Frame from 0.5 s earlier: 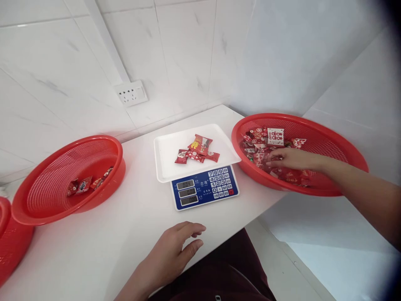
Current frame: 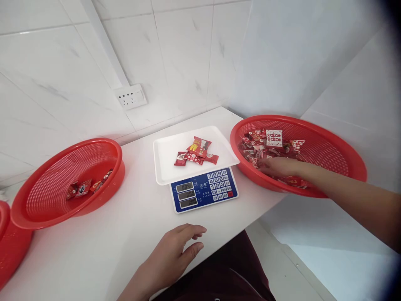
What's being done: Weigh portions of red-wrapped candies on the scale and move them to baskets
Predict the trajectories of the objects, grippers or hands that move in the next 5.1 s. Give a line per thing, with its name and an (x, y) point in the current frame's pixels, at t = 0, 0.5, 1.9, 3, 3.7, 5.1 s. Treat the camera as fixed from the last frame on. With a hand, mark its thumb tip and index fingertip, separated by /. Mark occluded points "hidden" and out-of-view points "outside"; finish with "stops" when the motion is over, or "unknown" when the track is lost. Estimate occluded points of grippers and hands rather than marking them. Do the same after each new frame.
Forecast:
bright red candy packet: hidden hidden (215, 147) (211, 237) (207, 234) (202, 231)
left hand: (199, 245)/(207, 234) (201, 240)/(207, 230) (191, 241)/(198, 231) (213, 240)/(205, 248) (208, 233)/(196, 249) (203, 232)/(197, 245)

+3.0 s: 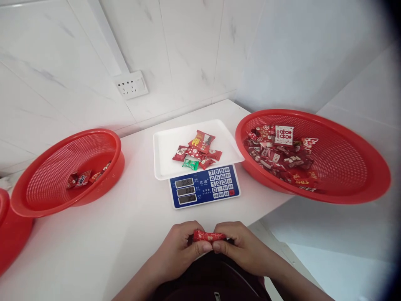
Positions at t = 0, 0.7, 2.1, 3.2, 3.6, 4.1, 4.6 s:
bright red candy packet: (209, 237) (204, 234) (200, 230) hidden hidden hidden hidden
left hand: (211, 241)/(202, 248) (206, 234)/(193, 248) (201, 232)/(193, 244) (139, 189)/(139, 186) (121, 175)/(113, 162) (110, 176)/(103, 165) (195, 168)/(195, 162)
right hand: (209, 242)/(224, 254) (204, 240)/(217, 250) (199, 232)/(207, 244) (266, 175)/(265, 169) stops

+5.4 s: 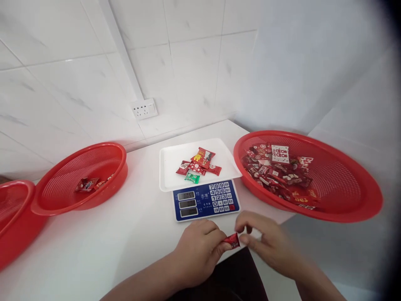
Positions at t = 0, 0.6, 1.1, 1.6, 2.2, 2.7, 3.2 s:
red and yellow candy packet: (204, 156) (204, 156) (204, 156) (204, 156) (200, 149) (200, 149) (196, 154)
small red printed candy packet: (231, 241) (213, 249) (225, 229) hidden hidden hidden hidden
left hand: (229, 244)/(227, 248) (218, 253)/(215, 260) (213, 246)/(212, 246) (197, 188)/(200, 183) (203, 163)/(201, 153) (214, 167)/(208, 151) (216, 179)/(214, 162)
right hand: (238, 229)/(241, 234) (213, 238)/(229, 258) (230, 219)/(238, 236) (271, 179)/(273, 165) (268, 182)/(265, 171) (269, 182)/(264, 173) (268, 182)/(264, 175)

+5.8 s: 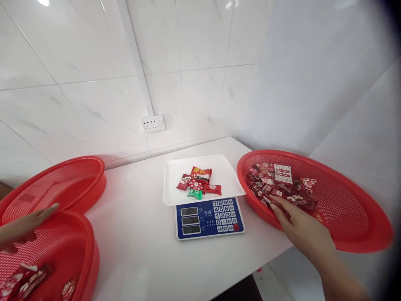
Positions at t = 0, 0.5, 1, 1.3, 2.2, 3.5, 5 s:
red plastic basket: hidden hidden (98, 234) (98, 234) (98, 234) (95, 230) (109, 198)
plain red candy packet: (214, 189) (214, 189) (214, 189) (214, 189) (214, 184) (90, 222) (90, 222)
red candy packet with white dots: (195, 185) (195, 185) (195, 185) (195, 185) (195, 185) (185, 182) (110, 202)
right hand: (274, 204)/(270, 198) (274, 204)/(270, 198) (273, 204)/(270, 198) (273, 204)/(270, 197) (216, 186)/(212, 180) (178, 189)/(176, 177) (276, 207)/(267, 187)

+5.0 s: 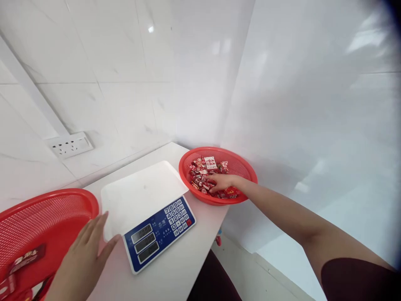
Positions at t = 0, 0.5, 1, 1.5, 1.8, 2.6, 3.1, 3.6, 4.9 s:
red packet with round white emblem: hidden (206, 174) (154, 198) (147, 215) (150, 220) (148, 221) (149, 225) (149, 230) (152, 216)
red and white patterned candy packet: hidden hidden (167, 187) (159, 193) (162, 190) stops
left hand: (121, 234)/(113, 214) (163, 216)/(164, 205) (150, 202)/(147, 194) (141, 226)/(136, 204) (140, 232)/(141, 212) (123, 226)/(139, 211) (118, 224)/(138, 212) (108, 225)/(132, 222) (117, 225)/(114, 196)
right hand: (211, 193)/(203, 179) (199, 169)/(195, 169) (157, 190)/(150, 184) (146, 191)/(142, 199) (143, 210)/(158, 218) (151, 224)/(140, 197) (155, 227)/(146, 210) (156, 222)/(169, 229) (149, 203)/(167, 216)

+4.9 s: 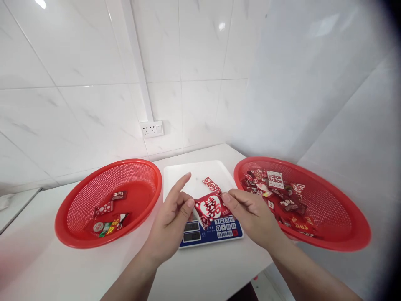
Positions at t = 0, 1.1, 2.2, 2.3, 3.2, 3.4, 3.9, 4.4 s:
red packet with round white emblem: (211, 207) (201, 188) stops
maroon candy packet: hidden hidden hidden hidden hidden (264, 179) (210, 196) (197, 197)
bunch of red, white and orange candies: hidden hidden hidden hidden (272, 178) (280, 182) (229, 199) (220, 183)
left hand: (192, 200)/(190, 176) (195, 197)/(192, 184) (198, 207)/(192, 189) (198, 208)/(192, 189) (211, 216)/(209, 200) (232, 217)/(225, 195) (214, 198)/(213, 192) (192, 196)/(192, 194)
right hand: (220, 194)/(234, 214) (207, 180)/(209, 185) (284, 225)/(268, 201) (280, 216)/(265, 200) (265, 185)/(264, 182) (265, 178)/(263, 178) (218, 191)/(210, 196) (211, 182)/(211, 177)

